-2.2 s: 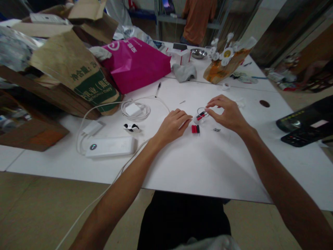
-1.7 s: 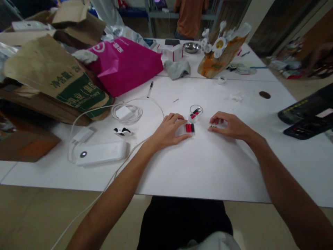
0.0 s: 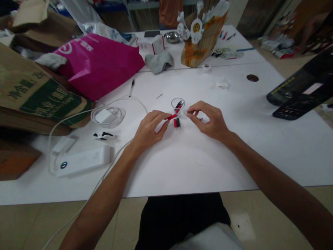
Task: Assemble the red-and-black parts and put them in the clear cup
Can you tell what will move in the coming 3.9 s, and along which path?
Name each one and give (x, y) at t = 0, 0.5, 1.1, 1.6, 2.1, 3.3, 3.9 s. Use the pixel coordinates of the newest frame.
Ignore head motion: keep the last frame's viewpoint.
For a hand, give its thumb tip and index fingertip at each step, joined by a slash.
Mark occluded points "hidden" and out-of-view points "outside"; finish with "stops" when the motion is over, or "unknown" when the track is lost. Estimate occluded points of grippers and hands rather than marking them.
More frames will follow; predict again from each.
red plug sleeve: (172, 117) (177, 119) (178, 119) (178, 119) (178, 119) (178, 119) (184, 101)
small metal plug tip: (187, 112) (183, 117) (184, 118) (183, 118) (184, 118) (184, 118) (191, 100)
left hand: (169, 123)/(174, 118) (171, 125)/(178, 118) (171, 126)/(180, 118) (170, 124)/(178, 117) (171, 125)/(178, 117) (170, 124)/(178, 117) (168, 121)/(171, 111)
right hand: (189, 116)/(187, 115) (185, 121)/(183, 120) (185, 122)/(183, 121) (184, 122)/(183, 121) (185, 122)/(185, 120) (184, 120)/(186, 120) (192, 101)/(192, 101)

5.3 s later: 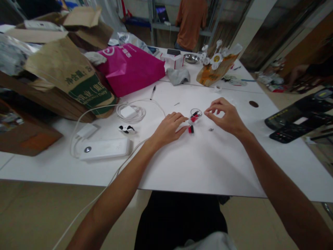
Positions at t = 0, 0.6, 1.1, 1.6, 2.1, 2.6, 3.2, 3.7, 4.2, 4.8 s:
red plug sleeve: (190, 130) (190, 130) (191, 129) (190, 127) (191, 128) (193, 126) (198, 125) stops
small metal plug tip: hidden (209, 130) (211, 124) (210, 124) (211, 123) (211, 121) (206, 125) stops
left hand: (189, 127)/(189, 121) (193, 138)/(191, 127) (194, 137)/(194, 125) (188, 132)/(192, 128) (187, 130)/(189, 128) (190, 127)/(191, 126) (192, 128)/(194, 126) stops
right hand: (205, 114)/(205, 113) (209, 130)/(210, 130) (211, 125)/(211, 126) (210, 126)/(210, 126) (211, 125)/(211, 125) (211, 123)/(211, 121) (207, 128)/(206, 125) stops

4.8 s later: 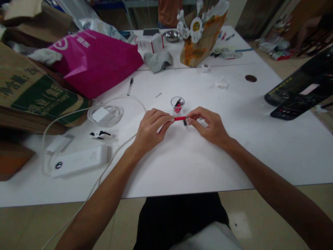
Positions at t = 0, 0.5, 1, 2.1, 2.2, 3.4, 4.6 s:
red plug sleeve: (180, 119) (181, 121) (174, 114) (168, 108) (168, 108) (164, 108) (176, 99)
small metal plug tip: (187, 118) (188, 121) (182, 112) (174, 106) (174, 106) (168, 106) hidden
left hand: (173, 123)/(175, 120) (174, 124)/(176, 123) (167, 118)/(169, 116) (158, 113)/(160, 113) (158, 113)/(160, 113) (159, 112)/(162, 112) (175, 102)/(177, 99)
right hand: (186, 122)/(187, 119) (187, 120)/(189, 124) (188, 110)/(185, 106) (182, 108)/(183, 107) (182, 107)/(182, 106) (167, 106)/(166, 105) (185, 96)/(182, 100)

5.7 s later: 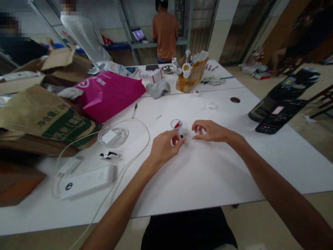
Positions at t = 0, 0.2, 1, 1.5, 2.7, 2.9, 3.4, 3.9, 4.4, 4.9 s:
small metal plug tip: (195, 139) (195, 136) (189, 134) stops
left hand: (185, 138)/(179, 141) (188, 143)/(178, 146) (179, 143)/(177, 143) (176, 142)/(176, 139) stops
right hand: (193, 139)/(194, 133) (193, 137)/(195, 137) (189, 133)/(189, 131) (188, 137)/(187, 136) (188, 139)/(185, 138) (188, 139)/(185, 137) (187, 140)/(184, 137) (188, 138)/(188, 143) (187, 140)/(187, 138) (187, 140)/(186, 137)

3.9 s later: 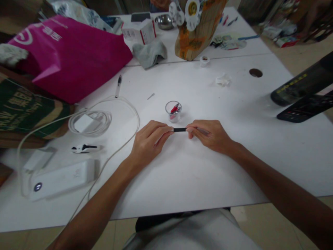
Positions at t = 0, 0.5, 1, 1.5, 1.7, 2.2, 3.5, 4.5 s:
black plug sleeve: (180, 130) (178, 128) (178, 128) (179, 128) (179, 129) (180, 129) (174, 104) (172, 109)
left hand: (172, 134)/(174, 130) (171, 133)/(173, 129) (171, 133)/(173, 129) (171, 133)/(172, 129) (171, 134)/(173, 130) (173, 135)/(174, 133) (172, 107)/(174, 102) (163, 104)/(162, 101)
right hand: (188, 130)/(187, 135) (187, 132)/(187, 130) (187, 132)/(186, 128) (188, 132)/(186, 129) (188, 132)/(187, 131) (188, 130)/(189, 134) (179, 100)/(176, 103) (174, 103)/(175, 102)

